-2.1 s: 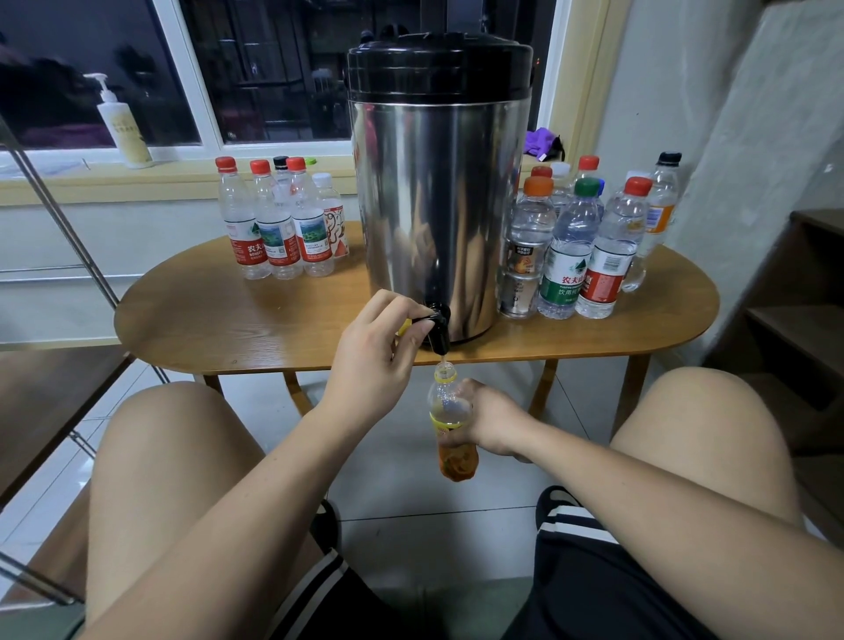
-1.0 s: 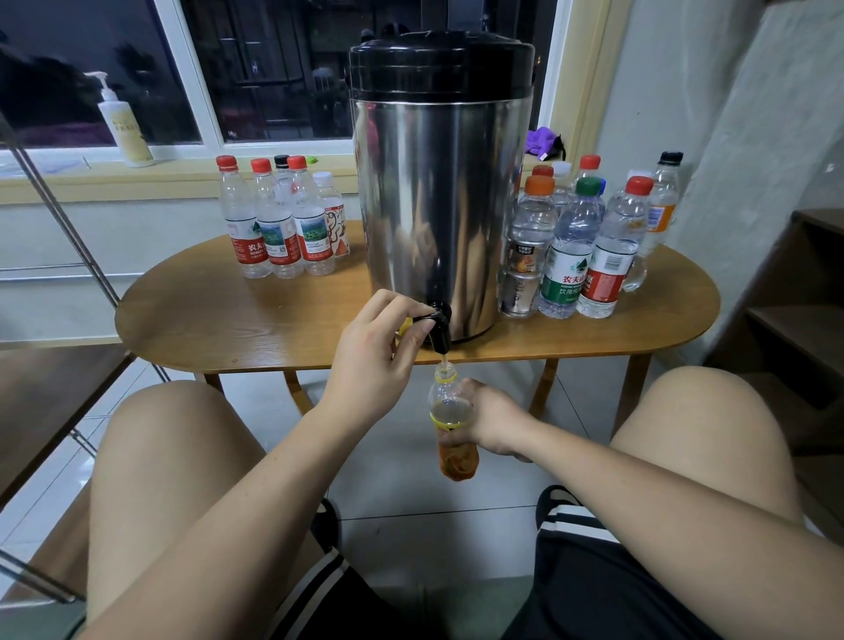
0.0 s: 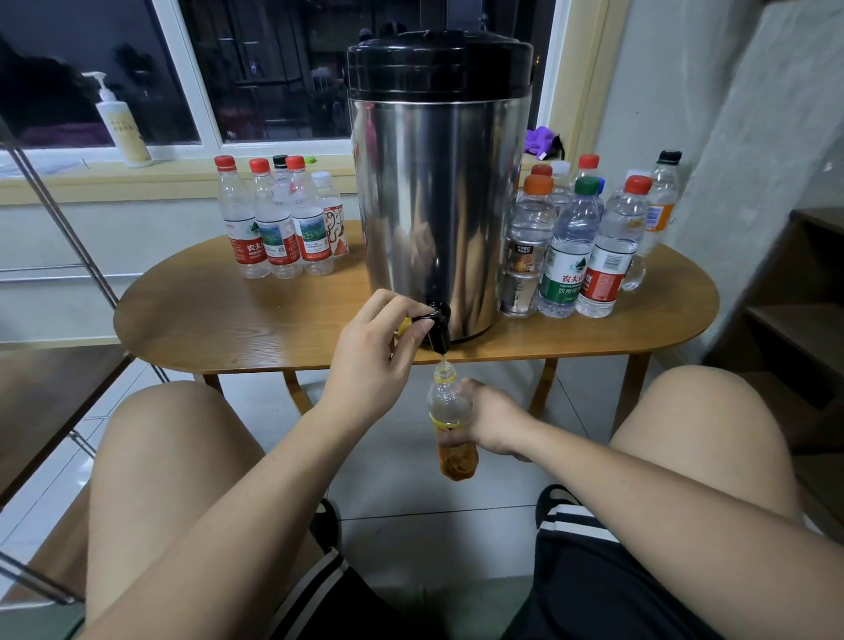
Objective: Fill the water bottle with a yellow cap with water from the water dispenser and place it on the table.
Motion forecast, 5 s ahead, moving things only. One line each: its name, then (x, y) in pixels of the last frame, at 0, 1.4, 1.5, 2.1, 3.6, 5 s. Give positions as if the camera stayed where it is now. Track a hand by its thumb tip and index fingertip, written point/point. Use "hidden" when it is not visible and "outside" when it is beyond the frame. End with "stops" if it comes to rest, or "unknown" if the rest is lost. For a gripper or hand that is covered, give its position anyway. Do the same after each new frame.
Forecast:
orange-labelled juice bottle: (452, 425) (452, 425) (452, 425) (452, 425) (445, 419) (432, 437)
yellow bottle cap: (404, 323) (403, 324) (403, 324) (404, 323) (408, 286) (419, 380)
black dispenser tap lever: (427, 315) (428, 316) (428, 316) (429, 315) (433, 293) (429, 297)
left hand: (424, 320)/(425, 317) (423, 321)/(425, 318) (423, 321)/(425, 318) (423, 322)/(425, 318) (428, 284)/(430, 285) (442, 400)/(425, 378)
right hand: (437, 443)/(448, 396) (438, 444)/(449, 398) (438, 444)/(449, 398) (437, 444)/(449, 397) (428, 434)/(442, 394) (417, 458)/(426, 417)

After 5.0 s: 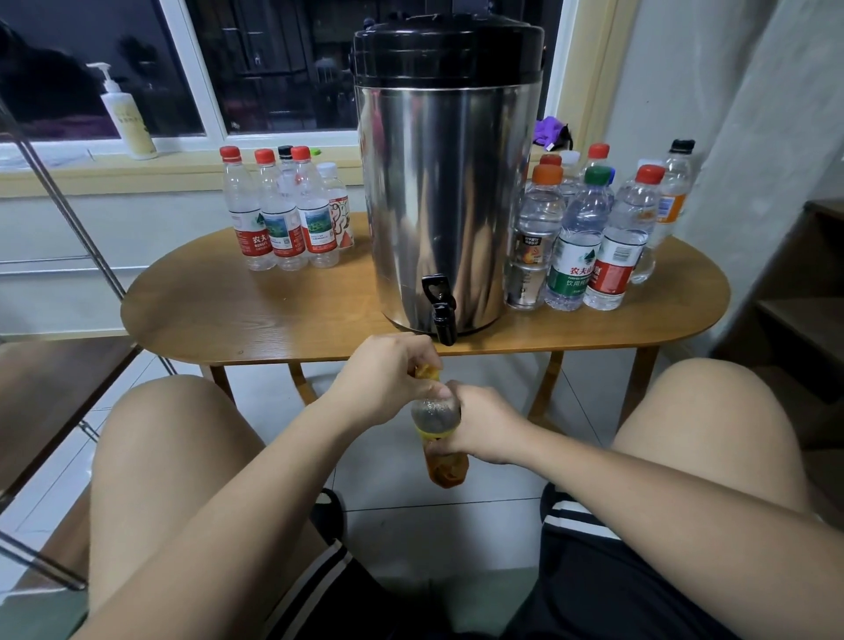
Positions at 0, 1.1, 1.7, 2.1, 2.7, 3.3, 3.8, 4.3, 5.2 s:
orange-labelled juice bottle: (439, 429) (443, 430) (443, 431) (444, 431) (445, 433) (445, 431) (448, 427) (461, 448) (644, 275)
yellow bottle cap: (426, 372) (427, 376) (427, 379) (429, 377) (429, 379) (428, 378) (431, 371) (444, 382) (672, 205)
left hand: (450, 392)/(432, 370) (447, 393)/(442, 360) (442, 395)/(447, 356) (444, 390)/(433, 369) (441, 391)/(435, 372) (443, 384)/(433, 370) (444, 377)/(437, 364) (439, 383)/(455, 372) (447, 371)/(459, 364)
right hand: (424, 450)/(433, 409) (428, 448)/(436, 405) (428, 451)/(438, 410) (429, 452)/(438, 409) (428, 453)/(439, 411) (429, 451)/(438, 409) (434, 445)/(439, 404) (458, 462)/(444, 416) (620, 292)/(637, 259)

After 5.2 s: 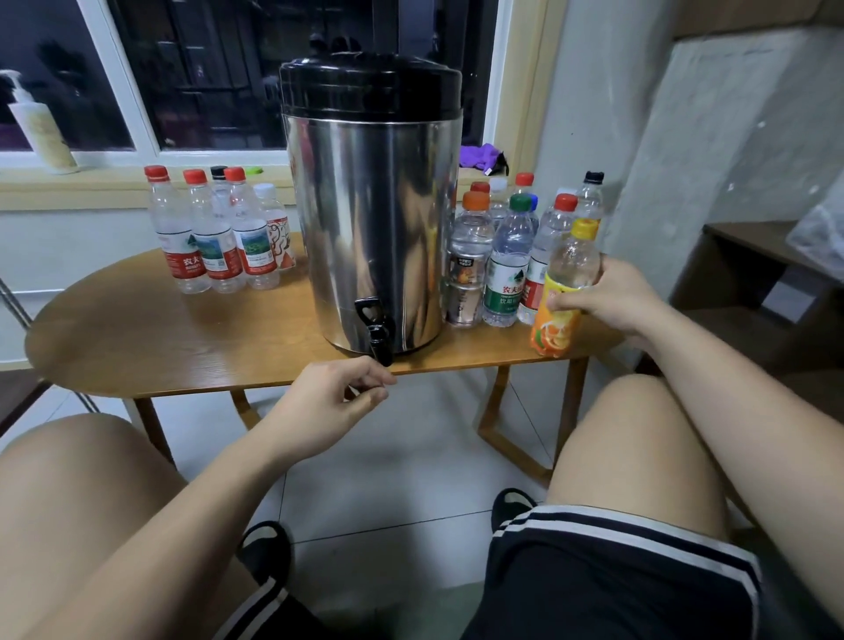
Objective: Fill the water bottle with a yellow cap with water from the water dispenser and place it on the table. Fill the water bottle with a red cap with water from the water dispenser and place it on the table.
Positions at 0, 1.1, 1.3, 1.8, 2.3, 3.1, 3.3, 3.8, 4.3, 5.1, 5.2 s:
orange-labelled juice bottle: (564, 293) (583, 262) stops
yellow bottle cap: (584, 230) (599, 210) stops
clear water bottle with red and white label: (177, 236) (177, 236) (177, 236) (177, 236) (172, 225) (129, 219) (128, 261) (167, 276) (204, 271) (377, 427) (382, 430)
red bottle cap: (156, 173) (156, 173) (156, 173) (156, 173) (156, 170) (117, 162) (121, 200) (175, 225) (193, 220) (326, 370) (332, 374)
red-capped water bottle with landscape label: (214, 236) (214, 236) (214, 236) (214, 236) (214, 236) (214, 236) (206, 243) (242, 302) stops
left hand: (383, 391)/(394, 384) (361, 384)/(369, 379) (344, 360)/(349, 356) (231, 256)/(207, 246) (173, 188)/(160, 154) (131, 170)/(136, 159) (147, 215)/(151, 197) (206, 239)/(204, 220) (219, 230)/(217, 213) (337, 390)/(343, 369) (344, 383)/(344, 379)
right hand: (544, 308)/(558, 278) (553, 281)/(577, 272) (481, 327)/(495, 321) (396, 397)/(407, 392) (382, 398)/(393, 393) (383, 411)/(392, 403) (376, 416)/(383, 407) (367, 428)/(376, 415) (366, 427)/(375, 414) (364, 460)/(374, 416) (366, 462)/(377, 415)

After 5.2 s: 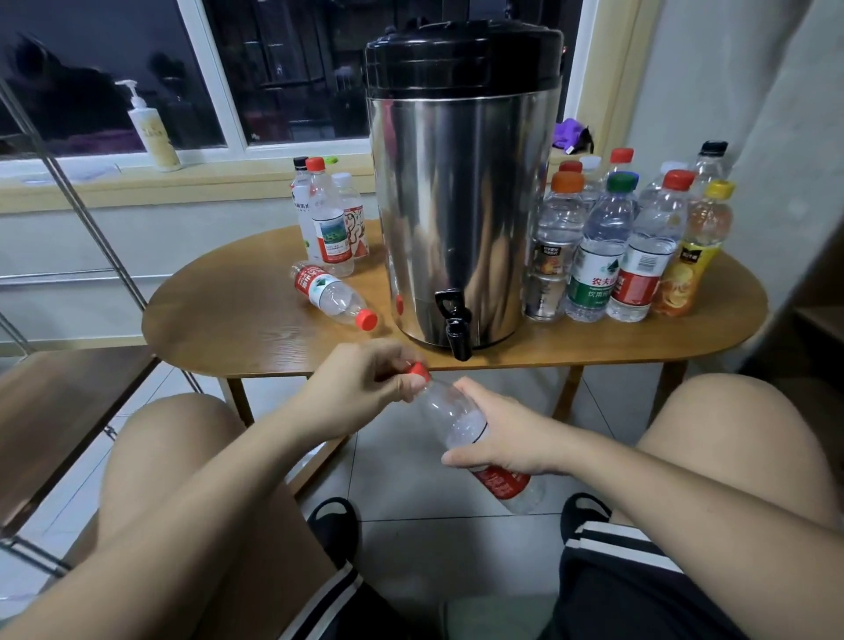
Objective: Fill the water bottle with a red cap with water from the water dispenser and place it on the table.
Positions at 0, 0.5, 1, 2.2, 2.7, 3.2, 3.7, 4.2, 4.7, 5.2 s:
clear water bottle with red and white label: (477, 442) (495, 437) (488, 431) (478, 442) stops
red bottle cap: (418, 373) (395, 321) hidden hidden hidden hidden hidden hidden hidden hidden
left hand: (422, 378)/(421, 374) (402, 321)/(402, 320) (449, 280)/(455, 293) (445, 316)/(447, 316) stops
right hand: (442, 461)/(453, 412) (464, 454)/(473, 399) (458, 445)/(473, 383) (450, 457)/(469, 397) (451, 455)/(470, 395) (451, 460)/(471, 401) stops

